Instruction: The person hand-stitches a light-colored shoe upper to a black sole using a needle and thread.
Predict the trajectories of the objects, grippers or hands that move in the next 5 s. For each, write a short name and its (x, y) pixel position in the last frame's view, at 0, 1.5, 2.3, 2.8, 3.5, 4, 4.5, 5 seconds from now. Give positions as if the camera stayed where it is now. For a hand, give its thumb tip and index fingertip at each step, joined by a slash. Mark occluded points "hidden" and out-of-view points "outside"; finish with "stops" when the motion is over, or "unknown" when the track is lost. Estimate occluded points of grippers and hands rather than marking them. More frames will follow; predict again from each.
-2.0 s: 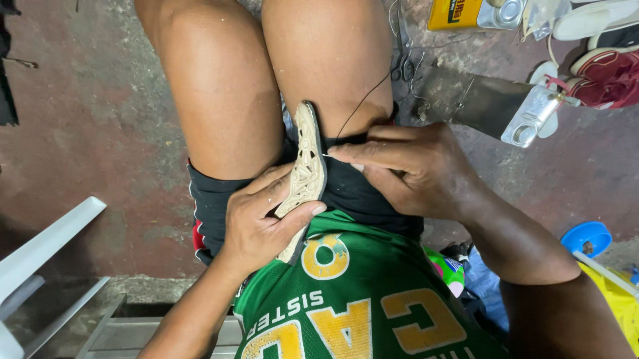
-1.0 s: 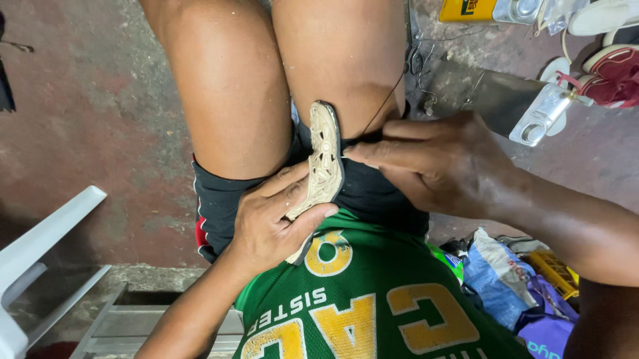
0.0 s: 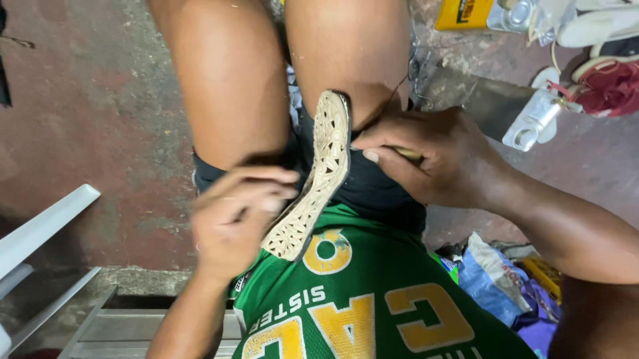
beige cut-out shoe with black sole: (323, 177) (356, 164) (348, 165) (339, 166) (342, 165) (344, 163) (348, 161) (343, 162)
stitching needle with yellowish handle: (384, 151) (438, 142) (410, 160) (375, 157) (377, 154) hidden hidden hidden
black thread: (399, 86) (344, 159) (392, 123) (421, 100) (420, 104) (422, 99) (392, 141) (384, 142)
left hand: (270, 198)/(275, 187) (317, 168)/(309, 158) (336, 166)/(353, 158) (330, 161)/(342, 150) (337, 159)/(344, 152) (340, 158)/(350, 151) (328, 157)/(342, 141) (321, 168)/(312, 154)
right hand: (375, 153)/(363, 144) (424, 150)/(419, 142) (403, 162)/(393, 151) (396, 163)/(386, 151) (399, 160)/(384, 144) (371, 161)/(387, 149) (391, 157)/(439, 140) (409, 165)/(441, 144)

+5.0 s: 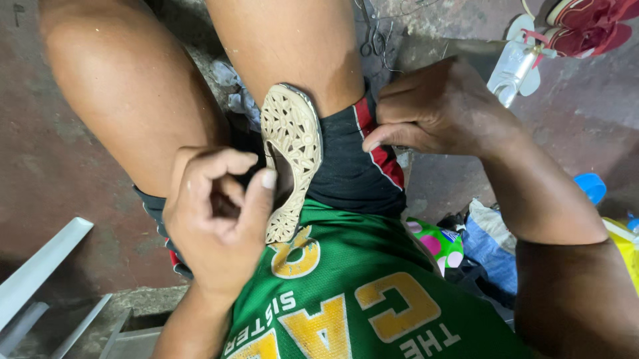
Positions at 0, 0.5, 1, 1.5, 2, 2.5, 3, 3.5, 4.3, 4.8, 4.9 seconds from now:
beige cut-out shoe with black sole: (295, 165) (295, 165) (281, 115) (290, 108) (298, 153) (296, 151) (277, 167) (298, 166) (247, 181) (252, 167) (254, 168)
stitching needle with yellowish handle: hidden (381, 156) (433, 141) (396, 148) (363, 154) (334, 159) (374, 142) (366, 132) (269, 137) (305, 138) (305, 138)
black thread: (344, 135) (350, 153) (372, 148) (333, 179) (337, 183) (331, 172) (350, 141) (282, 153) (231, 168) (282, 138) (292, 139)
left hand: (272, 173)/(260, 161) (340, 150)/(342, 133) (318, 170)/(344, 120) (345, 192)/(341, 94) (342, 185)/(324, 89) (329, 177)/(309, 91) (247, 170)/(240, 149) (288, 161)/(274, 152) (154, 191)/(149, 215) (229, 165)/(220, 184) (228, 165)/(218, 191)
right hand: (372, 155)/(402, 127) (357, 191)/(363, 146) (374, 165)/(374, 157) (404, 70)/(409, 68) (484, 64)/(497, 38) (349, 150)/(341, 115) (375, 137)/(352, 102) (328, 164)/(335, 77) (249, 176)/(219, 96) (293, 181)/(269, 65) (302, 192)/(266, 80)

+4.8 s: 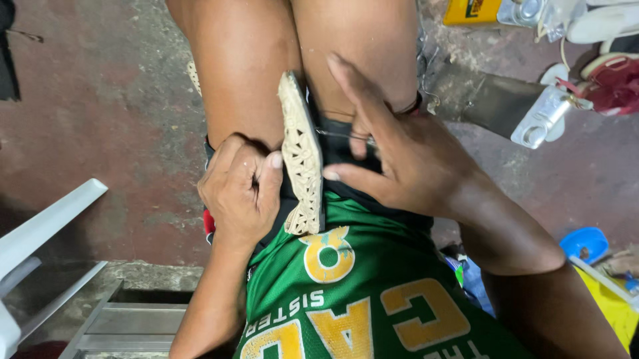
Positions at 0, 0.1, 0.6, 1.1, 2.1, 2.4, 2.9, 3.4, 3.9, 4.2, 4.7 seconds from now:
beige cut-out shoe with black sole: (302, 158) (305, 159) (302, 160) (302, 155) (322, 152) (322, 152) (322, 152) (314, 156) (324, 152) (326, 149) (327, 146)
stitching needle with yellowish handle: (359, 139) (361, 138) (338, 144) (349, 137) (336, 127) (399, 111) (450, 101) (430, 86) (402, 81) (416, 63) (422, 86)
black thread: (334, 135) (343, 138) (363, 96) (357, 91) (221, 160) (280, 143) (378, 117) (388, 103) (287, 151) (283, 160) (358, 112)
left hand: (275, 151)/(263, 169) (275, 151)/(260, 176) (271, 149)/(259, 177) (274, 148)/(257, 177) (253, 164)/(239, 175) (284, 152)/(271, 139) (255, 159)/(263, 156) (303, 137)/(285, 139) (314, 139)/(266, 157) (315, 145)/(269, 164) (340, 182)/(314, 154)
right hand: (337, 177)/(342, 64) (345, 189)/(337, 77) (318, 181)/(328, 114) (370, 149)/(361, 142) (339, 138)/(344, 134) (363, 122)/(370, 125) (441, 86)/(426, 106) (431, 78)/(419, 104) (390, 82)/(395, 112) (394, 64)/(405, 101) (423, 56)/(411, 95)

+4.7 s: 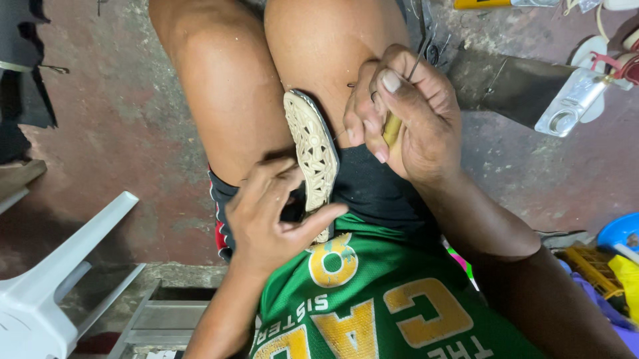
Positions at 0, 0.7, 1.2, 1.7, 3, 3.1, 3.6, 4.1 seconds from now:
beige cut-out shoe with black sole: (316, 165) (299, 204) (294, 219) (294, 215) (322, 190) (324, 188) (330, 187) (333, 188)
stitching needle with yellowish handle: (399, 105) (360, 135) (403, 199) (295, 216) (380, 172) (363, 166) (358, 163) (379, 162)
black thread: (344, 130) (370, 114) stops
left hand: (332, 199)/(302, 175) (276, 230)/(296, 163) (261, 243)/(297, 175) (267, 240)/(296, 187) (330, 214)/(329, 171) (329, 212)/(327, 169) (334, 217)/(334, 177) (338, 215)/(337, 173)
right hand: (396, 75)/(390, 113) (332, 149)/(323, 112) (393, 190)/(375, 175) (322, 217)/(284, 213) (372, 171)/(357, 157) (373, 169)/(357, 155) (379, 173)/(362, 159) (371, 163)/(362, 156)

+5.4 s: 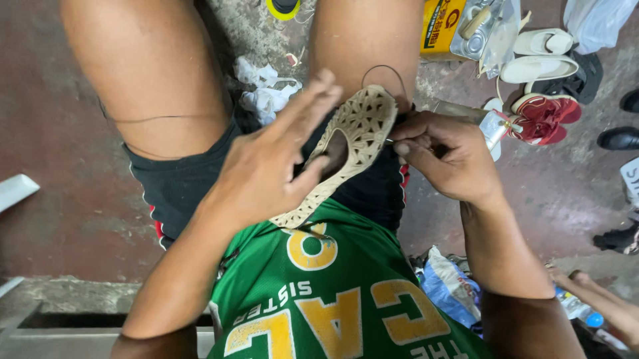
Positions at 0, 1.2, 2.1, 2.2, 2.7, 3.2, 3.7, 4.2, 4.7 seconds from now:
beige cut-out shoe with black sole: (342, 155) (327, 159) (330, 155) (333, 153) (319, 151) (345, 144) (345, 144) (304, 155) (317, 153)
stitching needle with yellowish handle: (414, 143) (380, 140) hidden hidden hidden hidden (394, 163) (456, 153) (372, 159)
black thread: (382, 67) (373, 65) (380, 65) (381, 63) (377, 70) (370, 71) (403, 61) (305, 117) (312, 119)
left hand: (311, 161)/(315, 97) (319, 145)/(331, 139) (328, 141)/(341, 133) (327, 142)/(340, 134) (307, 139)/(321, 122) (317, 150)/(305, 124) (378, 135)/(388, 119) (280, 116)/(291, 81) (303, 112)/(317, 83)
right hand: (401, 149)/(399, 141) (394, 147)/(388, 135) (369, 144)/(385, 134) (368, 143)/(389, 134) (392, 131)/(428, 122) (395, 151)/(432, 139) (385, 191)/(387, 153) (415, 164)/(410, 162) (346, 162)/(342, 140)

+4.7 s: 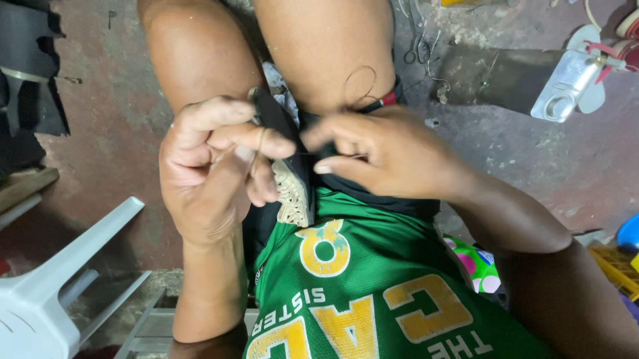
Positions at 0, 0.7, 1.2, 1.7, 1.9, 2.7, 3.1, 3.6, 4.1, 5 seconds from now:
beige cut-out shoe with black sole: (288, 168) (303, 168) (301, 150) (298, 131) (300, 132) (325, 148) (319, 151) (317, 160) (326, 148) (306, 160)
stitching needle with yellowish handle: (356, 157) (439, 4) (400, 75) (370, 131) (360, 149) hidden hidden (353, 117) (367, 111) (363, 131)
black thread: (262, 142) (344, 98) (421, 74) (332, 164) (331, 164) (302, 133) (238, 152) (272, 150) (276, 132) (251, 149)
left hand: (246, 140)/(248, 109) (354, 172)/(321, 62) (348, 171)/(316, 62) (345, 164)/(293, 55) (346, 165)/(298, 53) (298, 140)/(286, 135) (241, 161)/(244, 151) (201, 197)/(201, 211) (292, 162)/(286, 149) (298, 162)/(299, 161)
right hand: (326, 167)/(320, 143) (441, 29)/(440, 21) (470, 86)/(466, 73) (418, 134)/(411, 122) (381, 150)/(377, 137) (329, 153)/(330, 72) (325, 150)/(327, 70) (318, 151)/(304, 75) (328, 148)/(314, 66) (330, 171)/(333, 120)

